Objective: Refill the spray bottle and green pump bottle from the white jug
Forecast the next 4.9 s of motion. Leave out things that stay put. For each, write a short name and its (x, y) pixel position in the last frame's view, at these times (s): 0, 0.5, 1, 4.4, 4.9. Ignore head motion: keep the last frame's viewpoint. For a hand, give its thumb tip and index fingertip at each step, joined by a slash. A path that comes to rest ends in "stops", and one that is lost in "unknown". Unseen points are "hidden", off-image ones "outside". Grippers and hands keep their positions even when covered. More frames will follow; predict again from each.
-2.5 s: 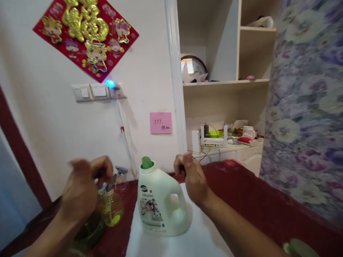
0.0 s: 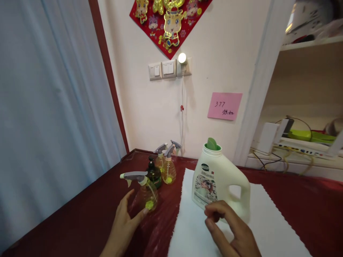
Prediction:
yellow translucent spray bottle: (148, 198) (147, 195) (160, 207) (194, 226) (193, 226)
gray trigger spray head with tube: (136, 177) (136, 177) (144, 186) (117, 178) (134, 193)
left hand: (145, 204)/(135, 190) (153, 199)/(147, 183) (167, 217)/(163, 201) (122, 182)/(131, 175) (141, 191)/(143, 190)

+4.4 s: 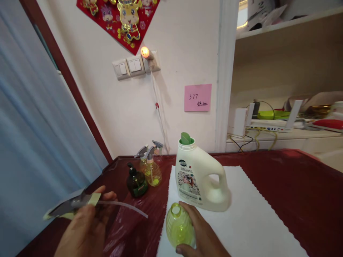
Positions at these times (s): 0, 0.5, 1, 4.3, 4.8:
gray trigger spray head with tube: (72, 205) (109, 212) (112, 212) (112, 215) (112, 215)
white jug with green spout: (199, 177) (199, 177) (199, 177) (260, 177) (254, 180)
left hand: (90, 204)/(100, 193) (123, 204)/(125, 203) (125, 205)/(125, 206) unknown
right hand: (184, 252)/(178, 203) (185, 254)/(178, 205) (185, 253)/(179, 205) (257, 169)/(249, 152) (245, 178)/(238, 161)

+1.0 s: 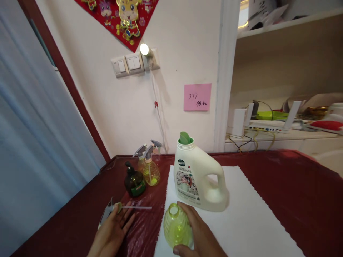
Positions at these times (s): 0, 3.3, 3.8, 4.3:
yellow translucent spray bottle: (177, 227) hidden hidden (192, 196)
white jug with green spout: (198, 177) (259, 178) (251, 181) (251, 179)
right hand: (182, 253)/(177, 205) (256, 169)/(248, 152) (244, 178)/(237, 161) (237, 179)/(231, 162)

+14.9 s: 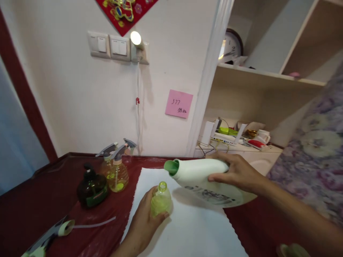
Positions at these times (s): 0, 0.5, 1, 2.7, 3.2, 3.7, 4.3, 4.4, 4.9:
yellow translucent spray bottle: (161, 202) (162, 200) (164, 199) (158, 209) stops
gray trigger spray head with tube: hidden hidden hidden (19, 253) outside (182, 242) (204, 144) (198, 144) (164, 173)
white jug with green spout: (210, 182) (202, 169) (197, 173) (192, 175) stops
right hand: (209, 177)/(206, 163) (215, 164)/(219, 159) (206, 167)/(210, 160) unknown

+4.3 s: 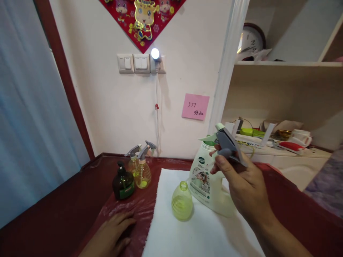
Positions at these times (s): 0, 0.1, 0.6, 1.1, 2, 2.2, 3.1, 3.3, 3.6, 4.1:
yellow translucent spray bottle: (182, 203) (182, 203) (182, 203) (178, 202) (177, 199) (178, 199) (187, 199) (191, 198) (195, 200) (193, 197)
gray trigger spray head with tube: (227, 144) (220, 144) (186, 171) (183, 178) (185, 177) (185, 176) (183, 175) (184, 175) (184, 177) (186, 175)
left hand: (127, 240)/(137, 221) (119, 235)/(131, 220) (144, 210)/(148, 197) (183, 200)/(180, 181) (185, 195)/(184, 181) (185, 196)/(184, 181) (185, 188)/(184, 179) (186, 187)/(184, 177) (189, 186)/(185, 179) (184, 183)/(186, 180)
right hand: (218, 155)/(217, 156) (212, 154)/(210, 154) (183, 178)/(181, 176) (180, 187)/(179, 181) (185, 187)/(182, 181) (187, 187)/(182, 183) (188, 185)/(182, 184) (189, 185)/(186, 183) (190, 186)/(188, 183) (194, 176)/(186, 166)

